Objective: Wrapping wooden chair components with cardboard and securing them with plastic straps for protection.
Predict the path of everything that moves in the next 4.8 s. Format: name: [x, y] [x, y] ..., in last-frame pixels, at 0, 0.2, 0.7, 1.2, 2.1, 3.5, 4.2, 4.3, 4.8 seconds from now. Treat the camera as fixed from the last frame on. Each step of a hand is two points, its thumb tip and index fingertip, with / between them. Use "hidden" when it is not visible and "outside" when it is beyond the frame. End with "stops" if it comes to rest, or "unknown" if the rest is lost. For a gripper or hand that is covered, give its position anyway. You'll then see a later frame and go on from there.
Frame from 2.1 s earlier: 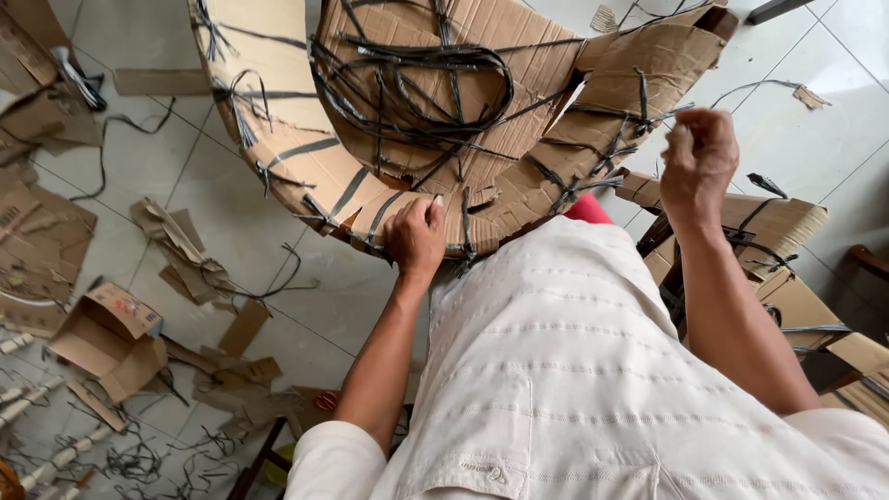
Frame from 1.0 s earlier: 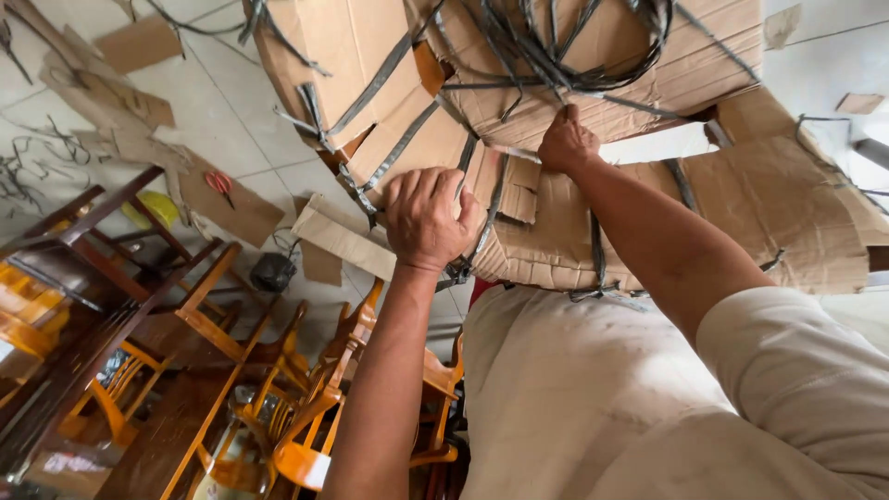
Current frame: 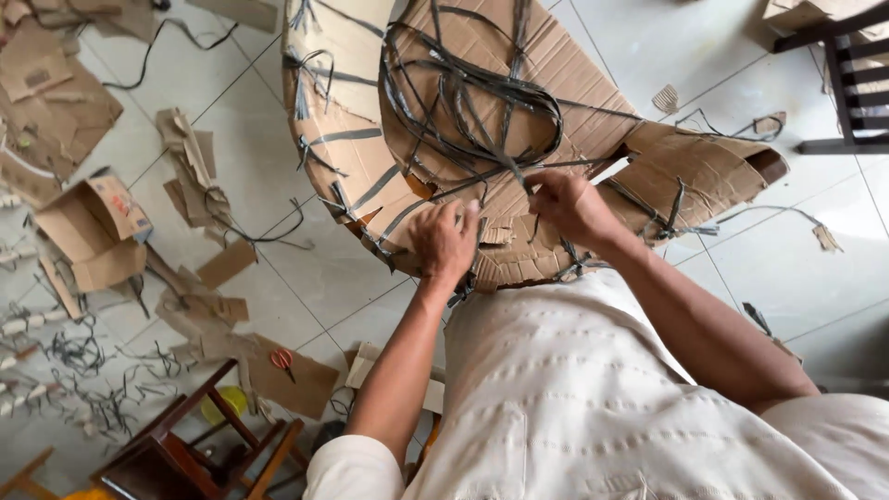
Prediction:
dark grey plastic strap: [511, 167] [517, 176] [569, 227] [584, 258] [619, 290] [681, 145] [811, 200] [805, 199] [780, 195]
left hand: [475, 207]/[464, 205] [538, 183]/[539, 192] [510, 112]/[519, 119] [557, 122]/[557, 122] [607, 158]/[596, 174] [691, 144]/[669, 156] outside/[849, 183] outside/[857, 216] [773, 185]/[793, 179]
right hand: [530, 204]/[524, 183] [539, 243]/[532, 227] [660, 325]/[650, 310] [708, 320]/[705, 304] [715, 289]/[726, 278] [705, 218]/[689, 231] [768, 216]/[779, 198] [762, 215]/[771, 202] [759, 198]/[746, 204]

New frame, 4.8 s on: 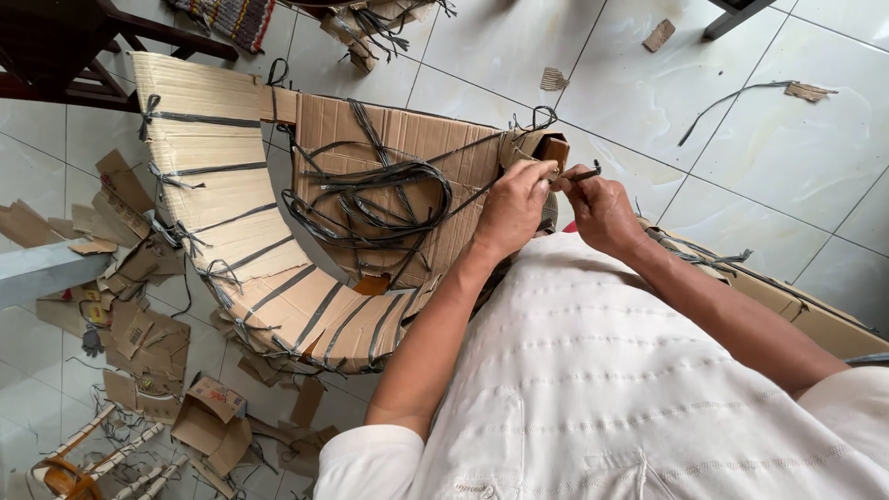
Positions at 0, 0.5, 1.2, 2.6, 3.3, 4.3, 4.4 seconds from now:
dark grey plastic strap: [567, 176] [561, 194] [534, 163] [528, 180] [546, 184] [522, 161] [521, 163]
left hand: [544, 180]/[557, 164] [546, 171]/[549, 175] [539, 169]/[538, 187] [534, 190]/[534, 193] [517, 176]/[515, 189] [538, 171]/[537, 178] [536, 168]/[538, 177]
right hand: [564, 182]/[557, 193] [602, 202]/[608, 208] [548, 180]/[546, 158] [542, 183]/[541, 179] [600, 195]/[602, 196] [542, 175]/[532, 166] [539, 175]/[532, 168]

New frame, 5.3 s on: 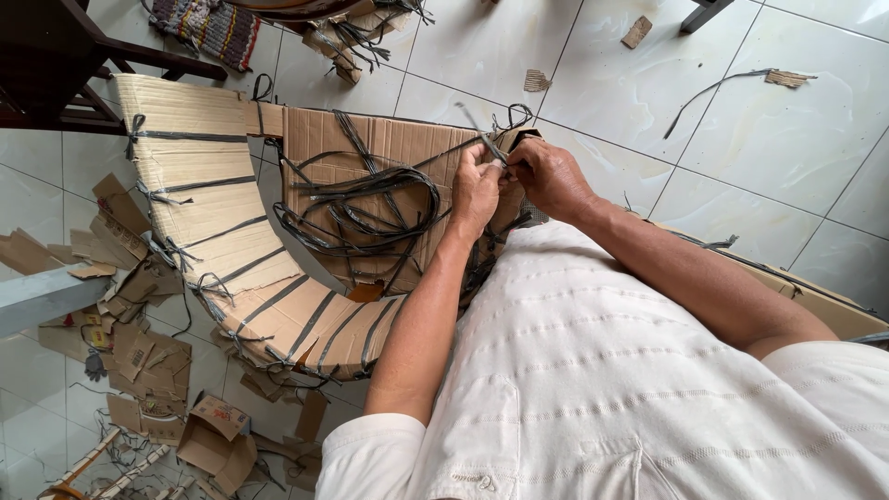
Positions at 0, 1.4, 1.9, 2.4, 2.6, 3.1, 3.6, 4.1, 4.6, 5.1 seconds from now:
dark grey plastic strap: [499, 157] [506, 168] [507, 169] [506, 167] [509, 170] [510, 176] [515, 162] stops
left hand: [501, 160]/[494, 148] [506, 180]/[501, 184] [514, 184]/[509, 181] [511, 186]/[508, 184] [509, 189]/[506, 187] [507, 203]/[503, 203] [454, 245]/[440, 227] [378, 322]/[371, 316] [357, 330]/[357, 325] [350, 328]/[345, 321]
right hand: [516, 169]/[510, 163] [519, 169]/[518, 172] [518, 168]/[518, 171] [521, 169]/[525, 171] [526, 160]/[530, 170] [527, 156]/[538, 158] [535, 144]/[552, 150] [555, 135]/[556, 137] [475, 166]/[461, 159] [419, 206]/[420, 202]

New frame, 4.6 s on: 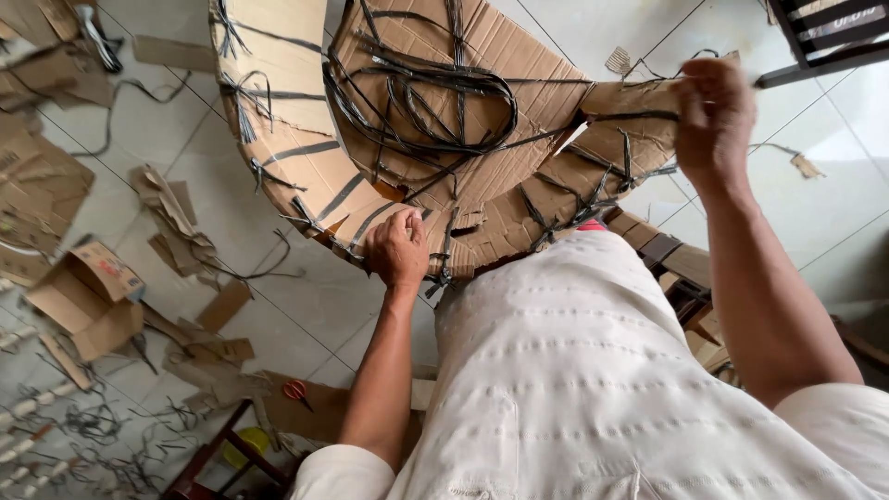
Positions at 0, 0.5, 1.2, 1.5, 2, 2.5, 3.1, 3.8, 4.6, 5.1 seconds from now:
dark grey plastic strap: hidden [501, 122] [456, 139] [429, 144] [435, 262] [476, 205] [467, 160] [475, 178] [477, 195] [516, 258]
left hand: [412, 219]/[415, 214] [409, 214]/[407, 203] [404, 219]/[402, 208] [412, 213]/[408, 210] [391, 185]/[404, 194] [378, 168]/[398, 172] [485, 166]/[489, 164] [489, 191]/[489, 200] [484, 182]/[487, 195] [481, 164]/[483, 174]
right hand: [686, 86]/[685, 68] [505, 120]/[504, 118] [467, 124]/[484, 129] [457, 156]/[464, 166] [482, 280]/[484, 281] [603, 248]/[600, 242] [601, 285]/[596, 282] [538, 268]/[537, 264] [484, 250]/[482, 250] [518, 294]/[513, 298]

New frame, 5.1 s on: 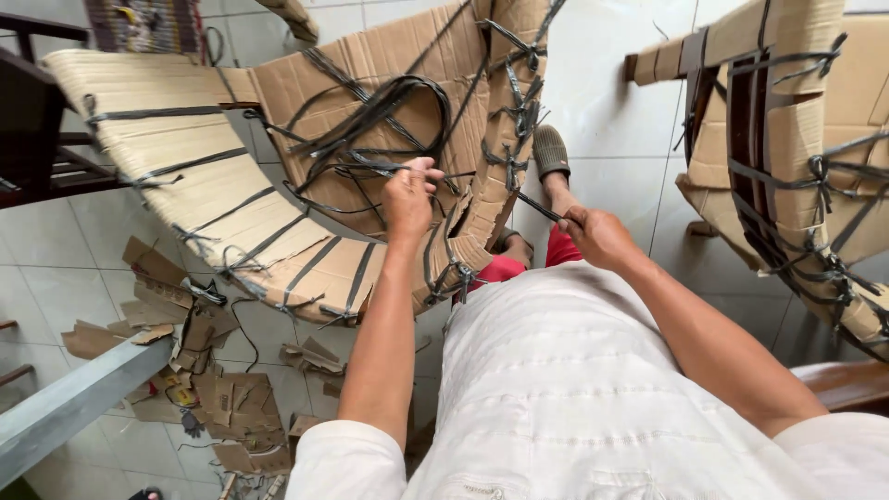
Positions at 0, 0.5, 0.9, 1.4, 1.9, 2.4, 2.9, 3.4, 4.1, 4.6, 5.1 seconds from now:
dark grey plastic strap: [528, 200] [511, 223] [490, 218] [485, 207] [495, 207] [486, 204] [478, 204] [485, 204] [508, 210] [504, 214] [516, 228]
left hand: [418, 158]/[432, 162] [462, 191]/[467, 184] [499, 210]/[506, 212] [494, 201]/[498, 227] [492, 196]/[489, 213] [483, 183]/[486, 211] [465, 177]/[473, 173] [494, 216]/[496, 217] [509, 224]/[501, 233] [487, 219]/[484, 234] [495, 213]/[498, 225]
right hand: [566, 225]/[567, 231] [535, 239]/[538, 241] [497, 225]/[501, 231] [494, 205]/[490, 202] [516, 211]/[515, 207] [494, 213]/[488, 181] [502, 216]/[495, 218] [506, 207]/[504, 211] [551, 216]/[556, 224] [554, 216]/[554, 225] [547, 236]/[548, 247]

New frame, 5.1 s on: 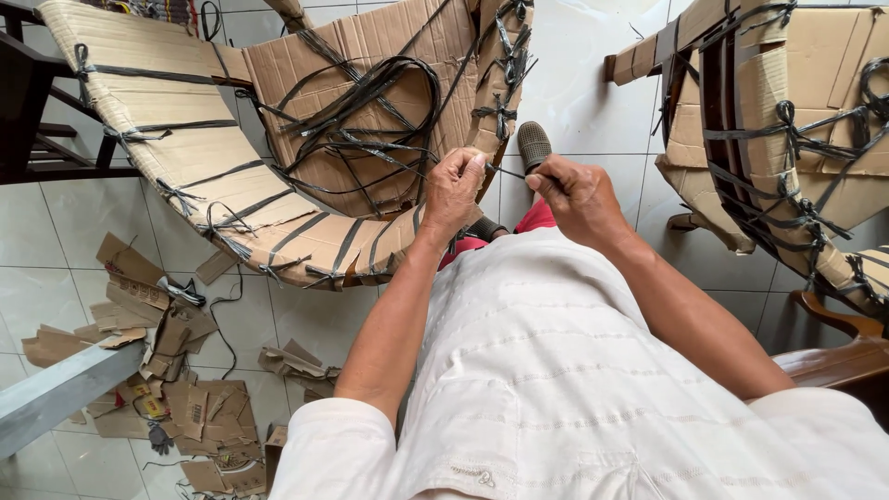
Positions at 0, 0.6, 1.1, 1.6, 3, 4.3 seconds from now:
dark grey plastic strap: [503, 169] [514, 168] [495, 150] [493, 148] [488, 140] [490, 148]
left hand: [482, 155]/[485, 170] [505, 166]/[509, 159] [503, 163]/[504, 166] [505, 157]/[504, 159] [496, 145]/[489, 134] [487, 161]/[486, 127]
right hand: [533, 176]/[534, 188] [542, 176]/[545, 185] [513, 146]/[505, 133] [508, 148]/[508, 160] [495, 154]/[500, 152] [500, 154]/[494, 150]

